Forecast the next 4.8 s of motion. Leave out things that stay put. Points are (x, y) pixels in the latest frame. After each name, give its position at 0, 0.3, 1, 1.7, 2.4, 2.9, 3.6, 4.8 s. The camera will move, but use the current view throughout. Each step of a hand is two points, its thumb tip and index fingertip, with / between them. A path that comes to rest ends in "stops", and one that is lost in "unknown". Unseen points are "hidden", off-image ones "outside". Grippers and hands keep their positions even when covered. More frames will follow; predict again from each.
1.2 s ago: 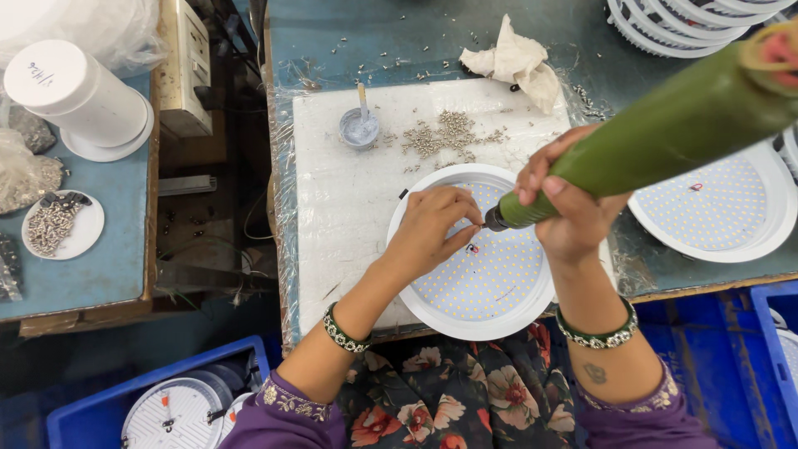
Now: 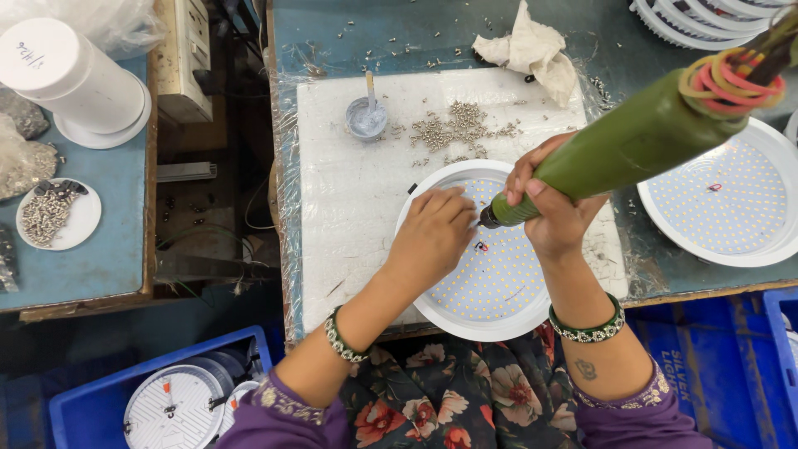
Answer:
green electric screwdriver: (623, 147) (598, 137) (586, 136) (583, 126) (678, 209) (715, 174) (702, 201) (631, 207)
left hand: (473, 234)/(474, 216) (467, 249)/(469, 218) (449, 243)/(463, 218) (448, 239)/(465, 215) (450, 199)/(454, 190) (483, 263)/(487, 252) (494, 271)/(489, 261) (479, 253)/(486, 233)
right hand: (533, 181)/(541, 158) (520, 175)/(527, 153) (506, 173)/(518, 159) (504, 167)/(519, 152) (573, 247)/(581, 224) (593, 230)/(597, 206) (582, 236)/(593, 211) (534, 230)/(549, 209)

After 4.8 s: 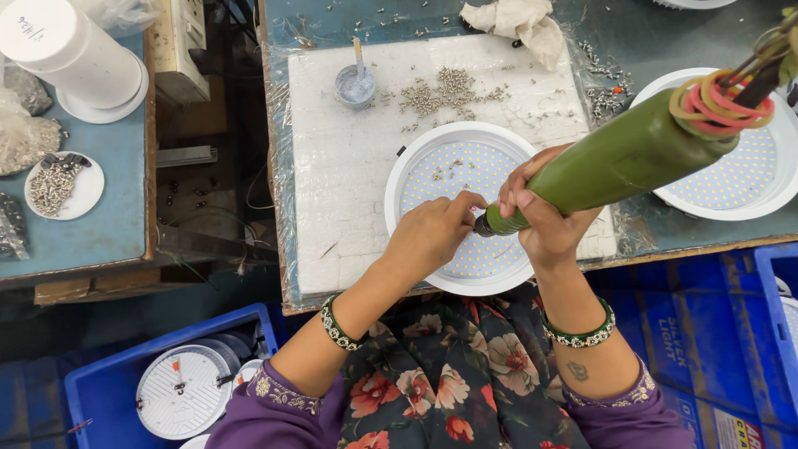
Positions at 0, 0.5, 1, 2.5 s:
green electric screwdriver: (614, 162) (598, 160) (591, 168) (570, 159)
left hand: (472, 223)/(477, 203) (467, 255)/(465, 224) (458, 283)/(468, 244) (456, 279)/(468, 237)
right hand: (520, 190)/(535, 169) (512, 184)/(525, 177) (503, 186)/(517, 177) (494, 183)/(506, 188)

